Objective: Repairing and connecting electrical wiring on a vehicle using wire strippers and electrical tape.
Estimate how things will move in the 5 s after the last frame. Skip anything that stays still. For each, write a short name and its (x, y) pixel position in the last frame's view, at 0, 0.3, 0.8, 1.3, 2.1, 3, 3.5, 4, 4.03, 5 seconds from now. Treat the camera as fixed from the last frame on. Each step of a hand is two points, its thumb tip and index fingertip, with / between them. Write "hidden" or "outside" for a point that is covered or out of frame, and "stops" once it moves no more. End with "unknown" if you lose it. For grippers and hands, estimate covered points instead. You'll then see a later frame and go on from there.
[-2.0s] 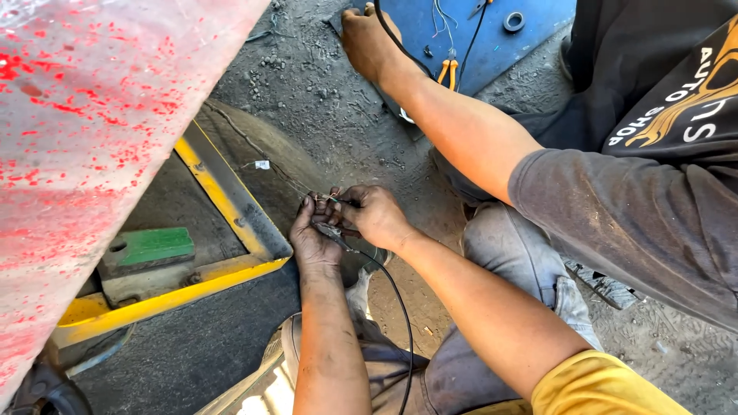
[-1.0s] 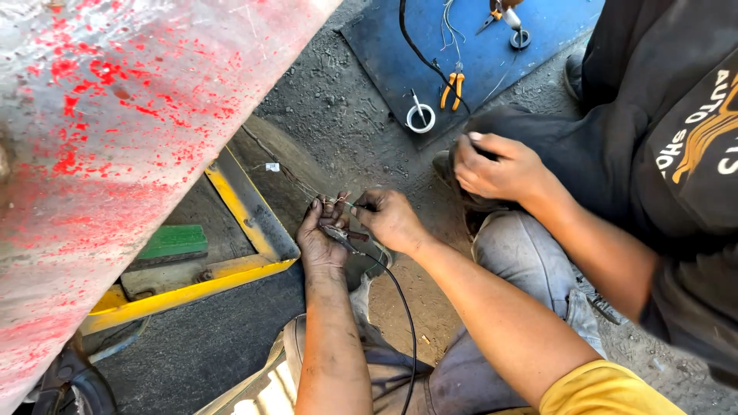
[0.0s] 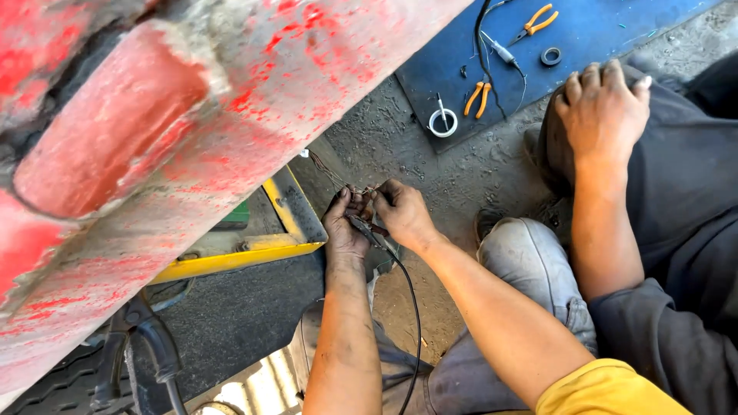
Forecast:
thin green wire: (378, 194) (372, 194) (372, 198) (381, 205) (371, 211) (382, 199) (385, 189) (384, 190) (385, 190) (366, 201)
left hand: (345, 191)/(349, 189) (346, 190)/(350, 188) (340, 190)/(344, 191) (333, 195)/(335, 196) (339, 193)/(345, 192) (344, 193)/(348, 190) (343, 196)/(347, 192) (344, 197)/(348, 193) stops
right hand: (376, 197)/(377, 204) (372, 201)/(375, 208) (377, 201)/(378, 208) (385, 211)/(383, 207) (372, 217)/(371, 214) (382, 205)/(382, 207) (386, 195)/(385, 198) (387, 198)/(386, 199) (387, 198)/(386, 200) (369, 212)/(371, 206)

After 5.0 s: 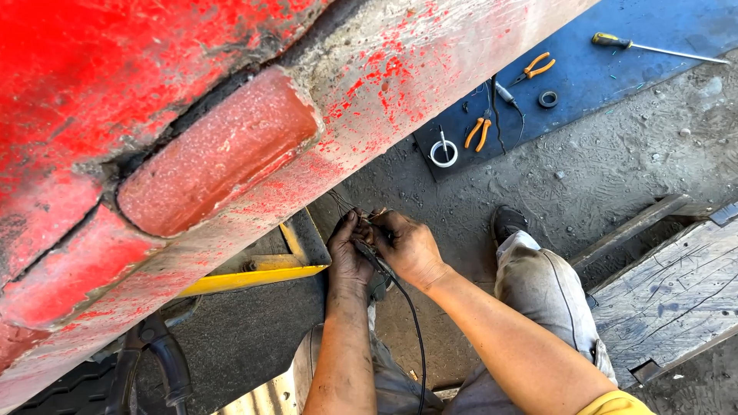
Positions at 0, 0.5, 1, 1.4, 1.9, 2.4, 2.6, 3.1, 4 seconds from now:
thin green wire: (372, 221) (400, 208) (396, 203) (402, 201) (402, 201) (382, 217) (369, 222) stops
right hand: (375, 232)/(377, 226) (395, 212)/(394, 206) (391, 211)/(388, 213) (390, 210)/(387, 210) (400, 205)/(391, 207) (385, 225)/(381, 220) (370, 233)/(372, 227) stops

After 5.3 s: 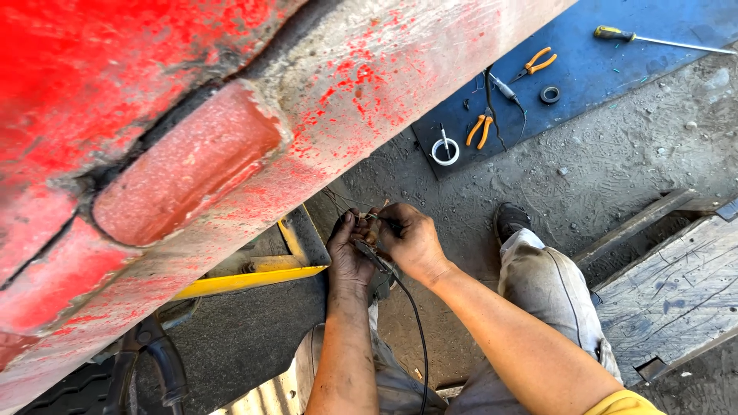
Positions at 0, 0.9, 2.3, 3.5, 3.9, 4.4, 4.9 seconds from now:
thin green wire: (379, 216) (393, 217) (389, 217) (385, 222) (391, 226) (394, 222) (393, 220)
right hand: (381, 227)/(381, 220) (401, 222)/(395, 223) (393, 225)/(391, 221) (391, 230)/(389, 225) (393, 234)/(391, 228) (398, 229)/(395, 223) (398, 227)/(396, 222)

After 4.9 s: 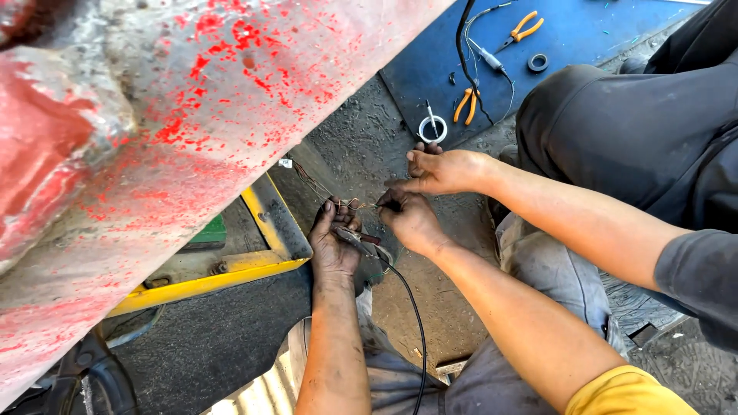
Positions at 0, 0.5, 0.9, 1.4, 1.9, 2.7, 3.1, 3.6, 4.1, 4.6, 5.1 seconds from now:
right hand: (383, 213)/(380, 208) (377, 215)/(375, 211) (376, 217)/(375, 212) (381, 207)/(374, 206) (373, 213)/(367, 206) (372, 209)/(366, 200) (372, 210)/(366, 203) (375, 209)/(369, 204) stops

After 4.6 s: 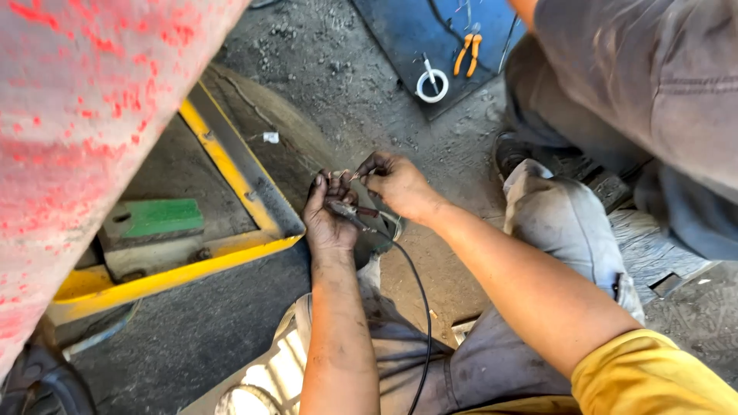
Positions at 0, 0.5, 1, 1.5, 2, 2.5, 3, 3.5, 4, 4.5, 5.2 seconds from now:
thin green wire: (361, 176) (360, 175) (362, 176) (364, 174) (362, 177) (360, 177) (361, 177) (360, 176) (359, 176) (362, 169) (361, 157)
right hand: (367, 181)/(361, 177) (369, 177)/(361, 174) (369, 177)/(362, 174) (367, 178)/(361, 173) (367, 180)/(360, 175) (365, 181)/(360, 177) (366, 182)/(361, 177) (365, 182)/(358, 177) (364, 180)/(359, 176) (367, 175)/(360, 171) (366, 161)/(360, 155)

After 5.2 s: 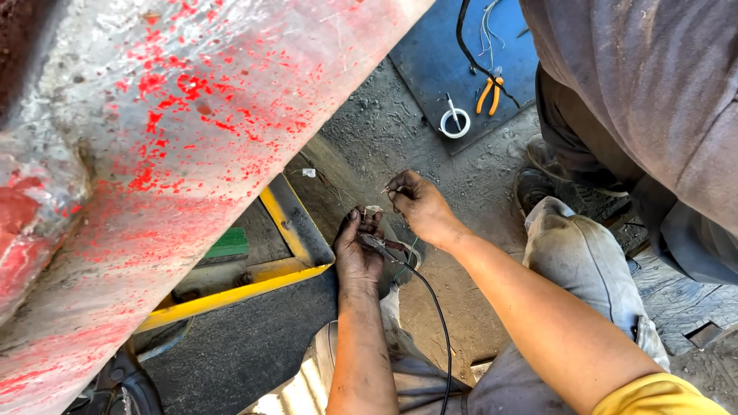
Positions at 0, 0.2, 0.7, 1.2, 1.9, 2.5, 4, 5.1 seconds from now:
thin green wire: (390, 193) (389, 190) (386, 191) (390, 186) (391, 178) (393, 177) (403, 173) (407, 175)
right hand: (394, 196)/(389, 190) (393, 195)/(388, 189) (391, 192)/(388, 186) (390, 188)/(384, 180) (385, 183)/(386, 181) (380, 184)/(383, 179) (391, 177)/(395, 176) (402, 182)/(404, 182)

